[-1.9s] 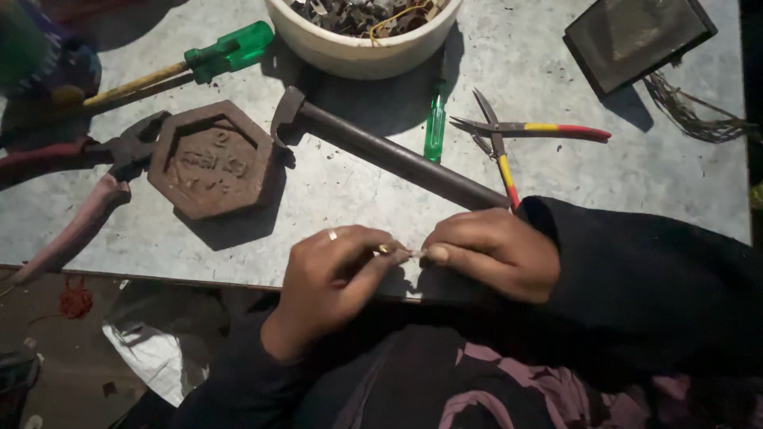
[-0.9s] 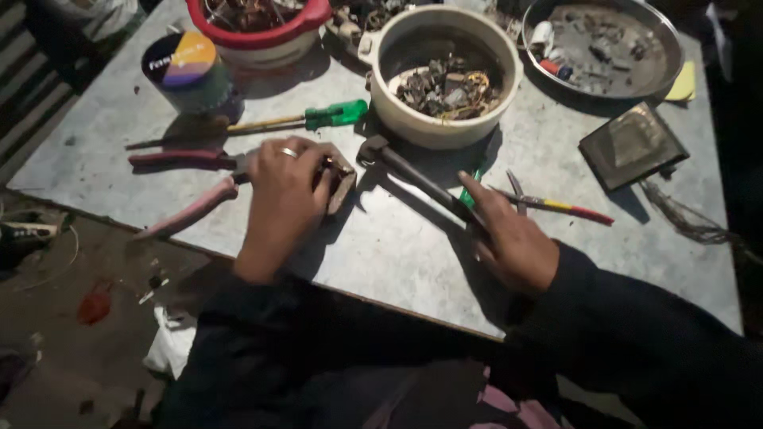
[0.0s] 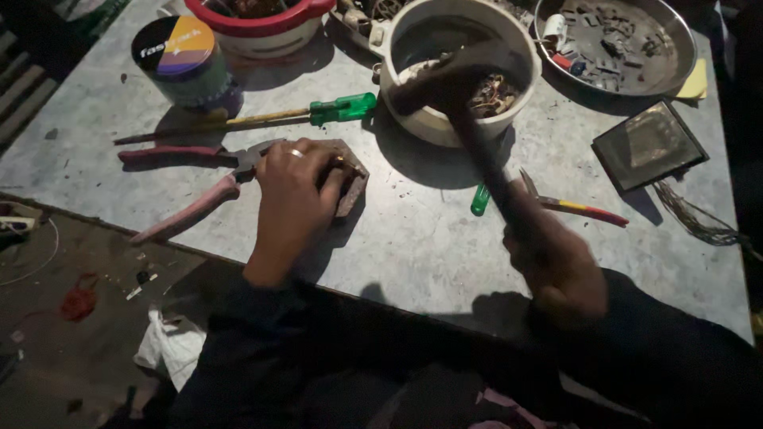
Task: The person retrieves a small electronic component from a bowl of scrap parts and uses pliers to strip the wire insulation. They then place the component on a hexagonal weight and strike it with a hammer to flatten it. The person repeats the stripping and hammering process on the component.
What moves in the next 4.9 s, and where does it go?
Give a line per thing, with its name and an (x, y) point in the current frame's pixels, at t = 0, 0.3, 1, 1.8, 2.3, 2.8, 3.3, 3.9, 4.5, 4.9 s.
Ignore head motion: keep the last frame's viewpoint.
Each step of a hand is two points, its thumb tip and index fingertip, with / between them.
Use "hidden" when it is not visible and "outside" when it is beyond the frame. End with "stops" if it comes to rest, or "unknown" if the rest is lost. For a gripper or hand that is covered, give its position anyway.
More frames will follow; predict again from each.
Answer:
small electronic component with yellow wire: (342, 161) (338, 156) (329, 168) (416, 278) (404, 287) (410, 280) (405, 291) (414, 275) (415, 301) (404, 287)
dark metal claw hammer: (483, 155) (431, 196) (427, 183) (444, 208) stops
left hand: (342, 174)/(335, 160) (339, 171)/(327, 157) (326, 177)/(321, 153) (400, 283)/(412, 267) (393, 295)/(414, 279) (408, 287)/(401, 273) (394, 295)/(409, 280) (421, 291)/(412, 277) (404, 310)/(417, 296) (395, 301)/(402, 281)
right hand: (519, 265)/(512, 185) (492, 269)/(475, 210) (468, 251)/(449, 193) (445, 295)/(432, 274) (429, 296)/(417, 291) (436, 302)/(431, 280) (431, 305)/(422, 309) (452, 307)/(437, 277) (446, 307)/(439, 339) (453, 305)/(433, 273)

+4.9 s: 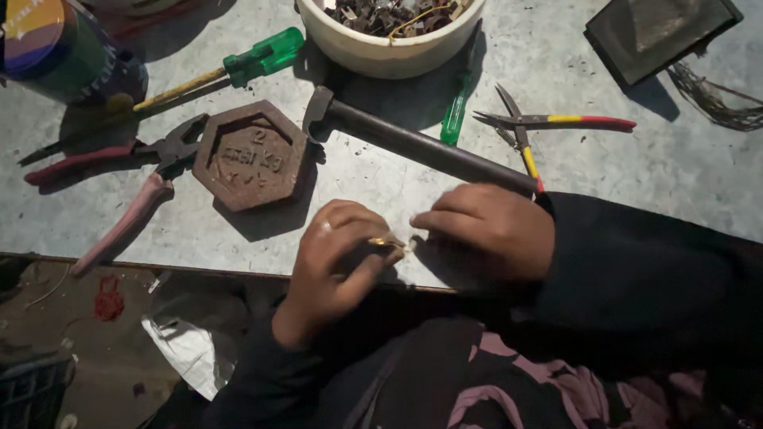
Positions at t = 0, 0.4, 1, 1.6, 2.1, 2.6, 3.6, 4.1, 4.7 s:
small electronic component with yellow wire: (387, 243) (221, 120) (286, 156) (309, 167) (321, 180) (314, 175) (325, 162) (329, 166) (334, 169)
dark metal claw hammer: (411, 145) (403, 138) (399, 126) (431, 161) (418, 161) (407, 176) (436, 170) (433, 170) (441, 159)
hexagonal 2 kg iron weight: (250, 156) (254, 155) (299, 206) stops
left hand: (381, 260)/(384, 238) (235, 141)/(221, 133) (296, 174)/(284, 162) (301, 181)/(299, 161) (319, 198)/(311, 173) (316, 200)/(309, 175) (306, 182)/(318, 143) (323, 184)/(315, 157) (323, 193)/(321, 164)
right hand: (445, 251)/(416, 222) (437, 191)/(417, 161) (439, 170)/(400, 107) (477, 210)/(443, 147) (499, 233)/(435, 147) (481, 228)/(415, 165) (509, 228)/(444, 154) (522, 231)/(449, 158) (525, 229)/(454, 149)

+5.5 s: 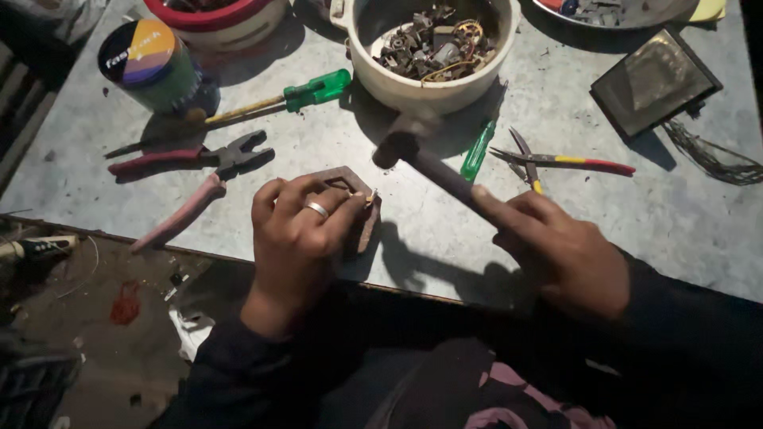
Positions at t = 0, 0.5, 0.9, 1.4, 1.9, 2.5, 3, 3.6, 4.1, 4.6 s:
small electronic component with yellow wire: (370, 198) (367, 189) (369, 191) (358, 195) (426, 258) (428, 238) (454, 297) (448, 313) (416, 277) (411, 270)
dark metal claw hammer: (453, 185) (449, 196) (448, 202) (447, 203) (456, 215) stops
red and yellow handled pliers: (532, 161) (532, 161) (532, 161) (532, 161) (532, 161) (535, 155) (676, 208) (487, 264) (556, 277) (463, 281)
left hand: (360, 208)/(359, 195) (360, 199)/(355, 181) (357, 205)/(354, 188) (333, 218)/(344, 189) (427, 265)/(423, 252) (425, 251)/(425, 236) (450, 301)/(454, 288) (440, 319)/(447, 307) (414, 283)/(419, 281) (415, 283)/(418, 269)
right hand: (506, 257)/(477, 191) (513, 267)/(470, 195) (530, 281)/(468, 202) (521, 270)/(454, 200) (517, 227)/(503, 183) (574, 178)/(576, 157) (672, 253)/(693, 220) (527, 352)/(438, 250) (520, 317)/(505, 233) (467, 298)/(480, 241)

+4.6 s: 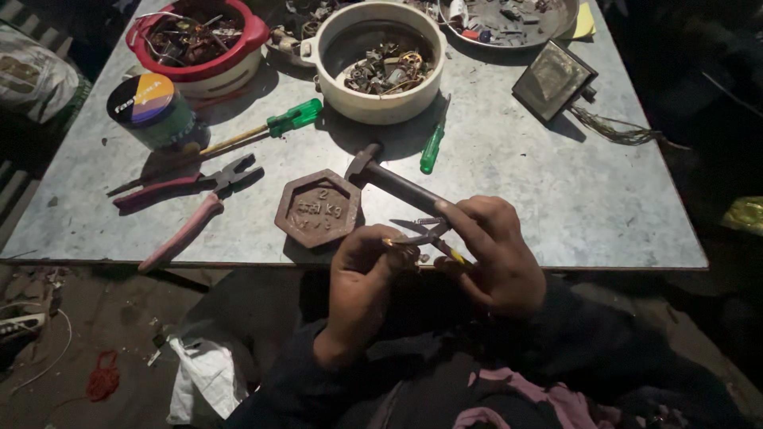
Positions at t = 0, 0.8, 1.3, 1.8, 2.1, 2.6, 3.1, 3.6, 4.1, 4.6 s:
small electronic component with yellow wire: (393, 243) (385, 235) (379, 235) (391, 246) (382, 245) (395, 251) (392, 253) (388, 247) (393, 249) (399, 253)
red and yellow handled pliers: (435, 235) (431, 239) (433, 246) (433, 243) (434, 243) (426, 250) (421, 252) (418, 248) (422, 248) (430, 245)
left hand: (398, 253)/(399, 242) (391, 245)/(395, 236) (381, 239)/(375, 229) (381, 257)/(376, 238) (377, 252)/(370, 236) (405, 262)/(392, 252) (398, 266)/(387, 258) (392, 260)/(385, 248) (399, 258)/(396, 251) (389, 254)/(403, 261)
right hand: (444, 263)/(444, 205) (449, 268)/(431, 224) (445, 278)/(426, 233) (457, 262)/(446, 211) (463, 266)/(449, 211) (441, 275)/(440, 219) (429, 275)/(435, 221) (426, 281)/(428, 220) (445, 266)/(433, 222) (456, 262)/(445, 211)

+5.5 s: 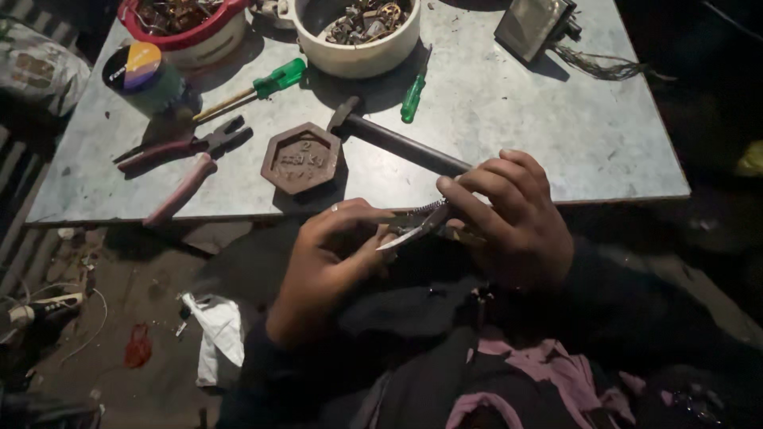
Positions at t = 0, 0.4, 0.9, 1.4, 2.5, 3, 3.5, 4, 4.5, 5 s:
small electronic component with yellow wire: (386, 229) (397, 257) (392, 305) (411, 299) hidden (285, 422) hidden hidden hidden hidden
red and yellow handled pliers: (432, 223) (449, 256) (447, 308) (464, 300) (543, 170) (536, 138) stops
green cloth with white pattern: hidden hidden hidden hidden hidden (378, 356) (352, 334) (371, 303) (377, 304) (383, 304)
left hand: (387, 242)/(394, 226) (399, 268)/(407, 255) (381, 316)/(388, 298) (406, 313)/(408, 294) unknown
right hand: (447, 228)/(442, 185) (465, 269)/(469, 218) (463, 313)/(465, 267) (483, 311)/(482, 268) (558, 220)/(554, 163) (450, 308)/(432, 289) (393, 239)/(389, 224) (401, 193)/(400, 182) (435, 128)/(443, 123) (483, 139)/(487, 136)

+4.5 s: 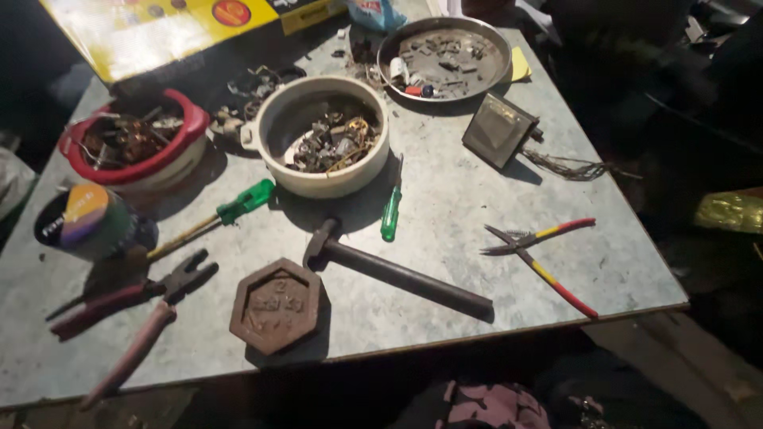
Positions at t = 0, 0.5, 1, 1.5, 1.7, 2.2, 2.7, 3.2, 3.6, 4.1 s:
small electronic component with yellow wire: hidden hidden hidden outside outside (368, 336) (350, 300) (330, 261) (350, 281) (347, 296)
dark metal claw hammer: (399, 279) (399, 279) (399, 279) (399, 279) (399, 279) (399, 279) (399, 279) (387, 191) (437, 170) (437, 170)
red and yellow handled pliers: (520, 245) (520, 245) (520, 245) (520, 245) (520, 245) (539, 259) (438, 287) (410, 206) (381, 251) (374, 269)
green cloth with white pattern: (371, 417) (378, 416) (385, 416) (423, 421) (430, 414) hidden hidden hidden hidden hidden
left hand: (235, 362)/(233, 369) (175, 359)/(178, 361) outside outside outside (351, 340)/(354, 328) (364, 318)/(367, 304) (337, 274)/(335, 259) (353, 290)/(348, 278) (347, 310)/(343, 290)
right hand: (412, 221)/(418, 213) (461, 227)/(463, 220) (578, 329)/(571, 323) (671, 346)/(674, 305) (571, 323)/(553, 230) (601, 321)/(562, 236) (528, 340)/(459, 301) (455, 269)/(423, 206) (461, 294)/(415, 229) (453, 311)/(406, 248)

